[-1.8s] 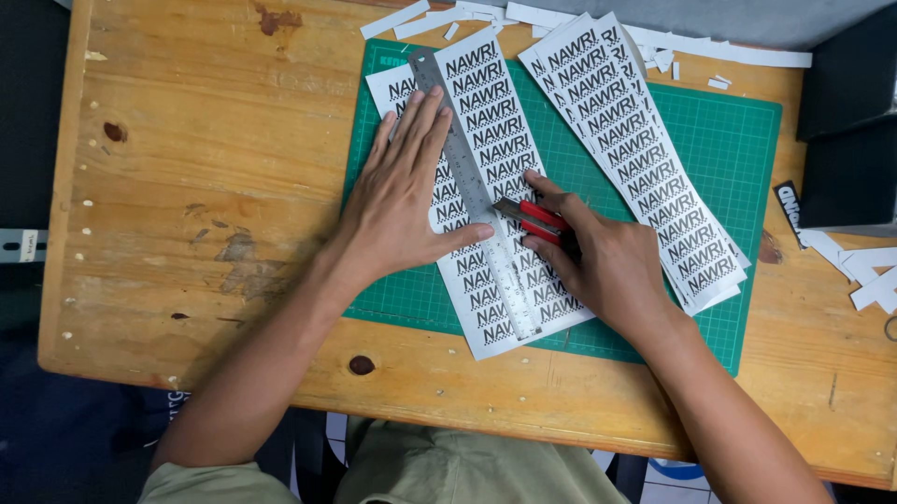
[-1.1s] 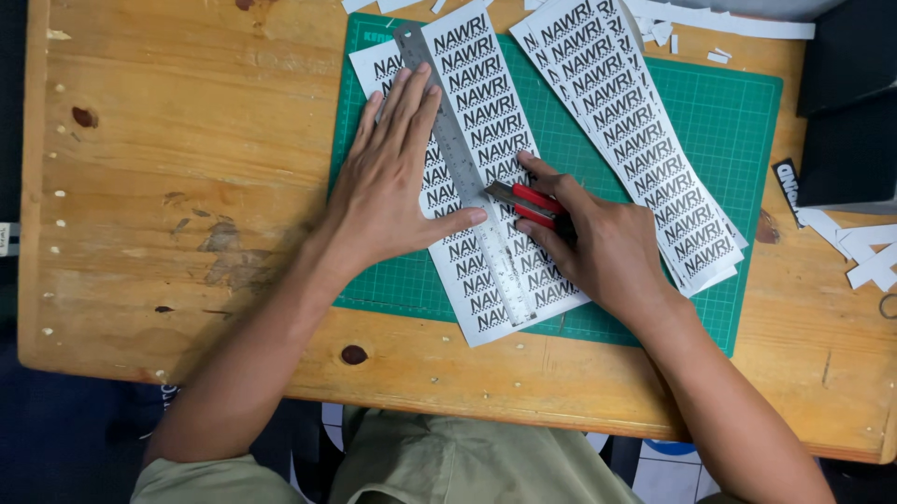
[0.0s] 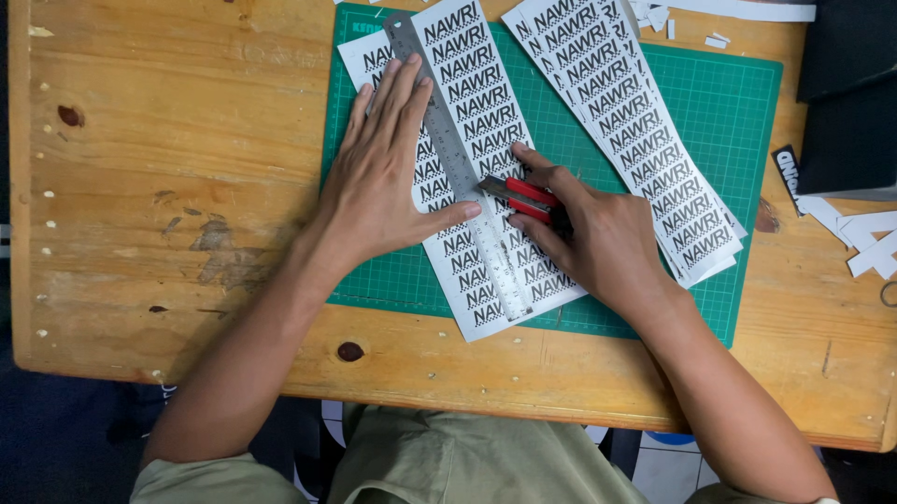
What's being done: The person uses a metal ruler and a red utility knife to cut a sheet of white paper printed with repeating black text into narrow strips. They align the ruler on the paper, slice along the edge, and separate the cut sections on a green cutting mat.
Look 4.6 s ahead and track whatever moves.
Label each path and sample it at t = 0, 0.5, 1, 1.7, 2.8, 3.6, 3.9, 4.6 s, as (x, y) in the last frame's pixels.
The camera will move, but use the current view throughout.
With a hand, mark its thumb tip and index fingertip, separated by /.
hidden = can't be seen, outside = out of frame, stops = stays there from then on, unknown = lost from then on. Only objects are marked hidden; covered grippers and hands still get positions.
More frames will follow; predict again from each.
red utility knife: (524, 197) (524, 198) (521, 197) (522, 197) (522, 198) (462, 61) (442, 51) (436, 52)
right hand: (517, 218)/(529, 173) (515, 218)/(526, 170) (503, 232)/(518, 159) (504, 232)/(523, 163) (504, 232)/(523, 167) (465, 87)/(465, 62) (450, 77)/(436, 25) (450, 63)/(448, 43)

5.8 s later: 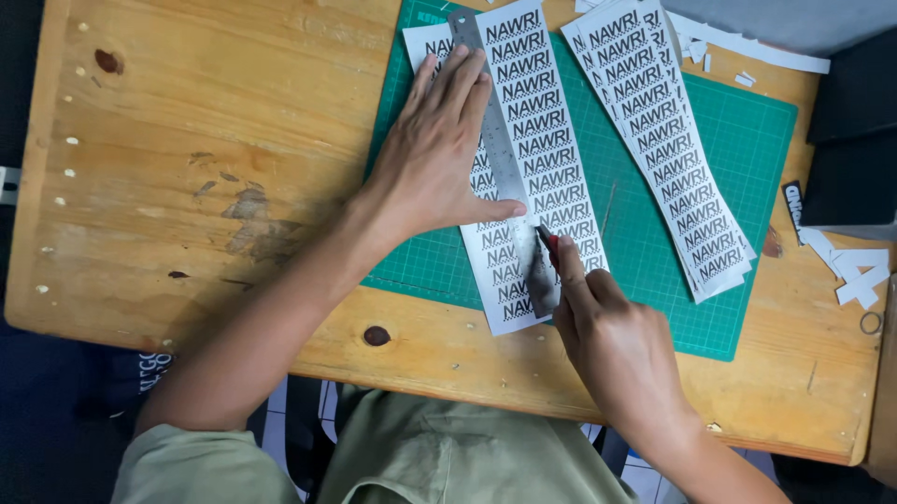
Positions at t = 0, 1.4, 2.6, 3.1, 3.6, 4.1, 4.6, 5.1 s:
metal ruler: (505, 165) (505, 165) (498, 195) (500, 201) (499, 200) (500, 200) (502, 200) (524, 210)
red utility knife: (552, 249) (558, 272) (647, 163) (657, 135) (663, 137) (663, 137) (663, 137) (647, 166)
white NAWRI printed sheet: (476, 179) (476, 179) (476, 179) (476, 179) (476, 179) (476, 179) (476, 179) (512, 180)
white NAWRI printed strip: (544, 151) (544, 151) (544, 151) (544, 151) (555, 155) (666, 121) stops
left hand: (524, 214)/(491, 78) (532, 238)/(498, 110) (523, 220)/(502, 97) (525, 222)/(525, 124) (527, 219)/(517, 137) (527, 222)/(518, 132) (490, 224)/(498, 101) (521, 225)/(514, 125)
right hand: (569, 297)/(561, 240) (559, 295)/(561, 238) (627, 181)/(645, 134) (578, 235)/(615, 172) (568, 244)/(626, 158) (723, 187)/(801, 110) (634, 198)/(666, 156) (622, 217)/(647, 187)

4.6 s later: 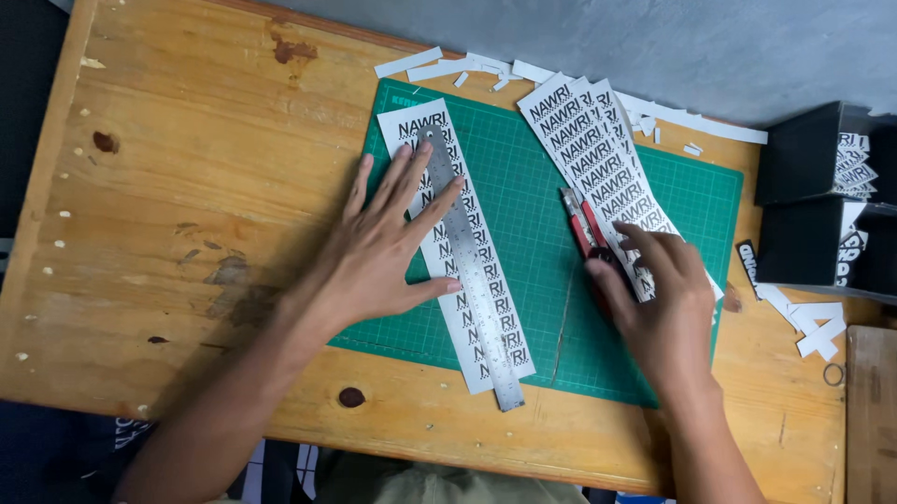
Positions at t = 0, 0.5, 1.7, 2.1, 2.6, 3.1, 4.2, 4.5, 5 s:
metal ruler: (471, 266) (492, 275) (481, 303) (485, 272) (457, 275) (471, 282) (513, 220) (495, 234) (485, 233)
red utility knife: (589, 242) (583, 256) (560, 314) (560, 336) (566, 315) (599, 315) (610, 301) (572, 303) (541, 326)
white NAWRI printed sheet: (457, 246) (482, 245) (486, 247) (466, 239) (432, 264) (416, 213) (488, 260) (487, 261) (476, 244)
left hand: (461, 287)/(463, 178) (490, 289)/(479, 198) (499, 315)/(517, 205) (504, 286)/(483, 195) (425, 248)/(429, 220) (385, 212)/(385, 217) (492, 308)/(478, 271) (499, 308)/(462, 215) (501, 302)/(462, 181)
right hand: (593, 264)/(620, 226) (585, 279)/(607, 252) (541, 317)/(545, 302) (526, 339)/(541, 304) (568, 327)/(574, 285) (615, 335)/(592, 314) (578, 311)/(587, 321) (561, 318)/(559, 310) (541, 342)/(539, 285)

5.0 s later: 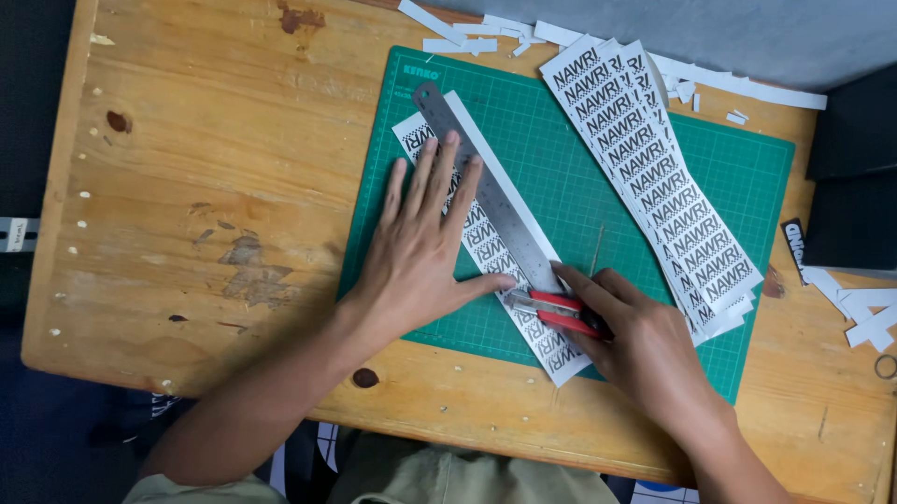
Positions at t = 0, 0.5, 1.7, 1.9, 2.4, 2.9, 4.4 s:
red utility knife: (558, 311) (552, 312) (599, 298) (589, 302) stops
left hand: (519, 283)/(477, 155) (509, 270)/(469, 144) (522, 241)/(458, 131) stops
right hand: (560, 325)/(559, 265) (564, 333)/(557, 261) (589, 320)/(598, 296) (586, 329)/(596, 298) (586, 327)/(595, 294) (587, 326)/(596, 295) (587, 318)/(599, 309)

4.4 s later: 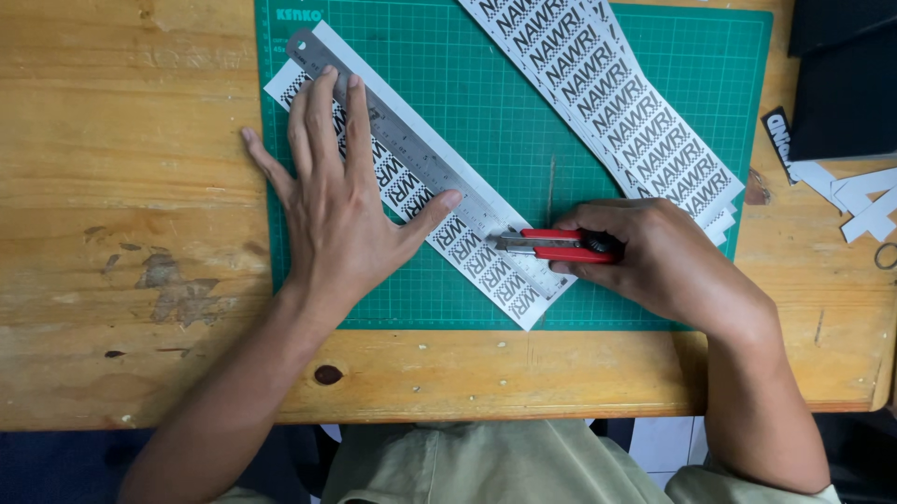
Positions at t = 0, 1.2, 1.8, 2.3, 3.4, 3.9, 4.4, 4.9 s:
right hand: (553, 269)/(566, 256) (567, 271)/(553, 243) (567, 268)/(556, 243) (567, 269)/(554, 246) (567, 274)/(556, 241) stops

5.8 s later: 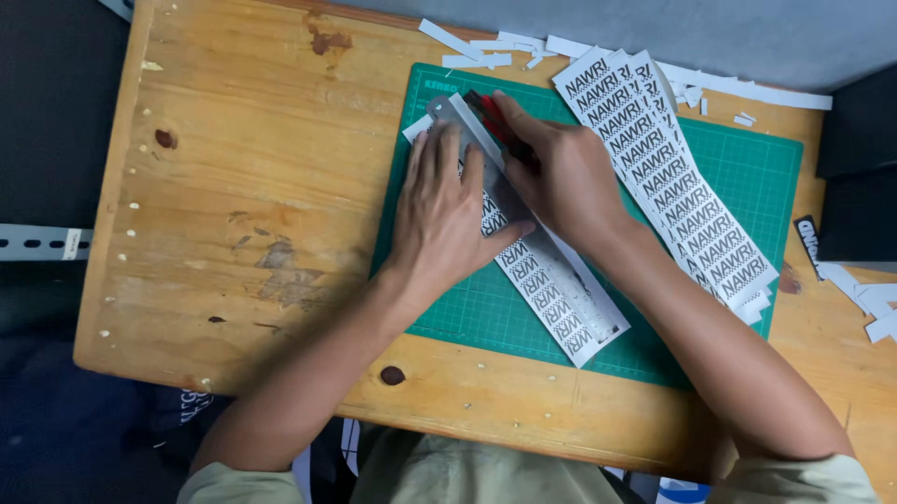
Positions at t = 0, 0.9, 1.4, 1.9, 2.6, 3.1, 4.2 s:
red utility knife: (500, 126) (480, 132) (493, 153) (531, 210) (563, 251) (562, 250) (563, 257)
left hand: (534, 225)/(472, 151) (526, 217)/(476, 148) (522, 226)/(476, 154) (527, 230)/(476, 153) (533, 237)/(470, 154) (559, 257)/(487, 151) (556, 257)/(480, 153)
right hand: (520, 162)/(498, 89) (494, 157)/(477, 109) (531, 205)/(500, 142) (559, 262)/(540, 202) (608, 308)/(576, 248) (594, 302)/(573, 243) (597, 314)/(576, 257)

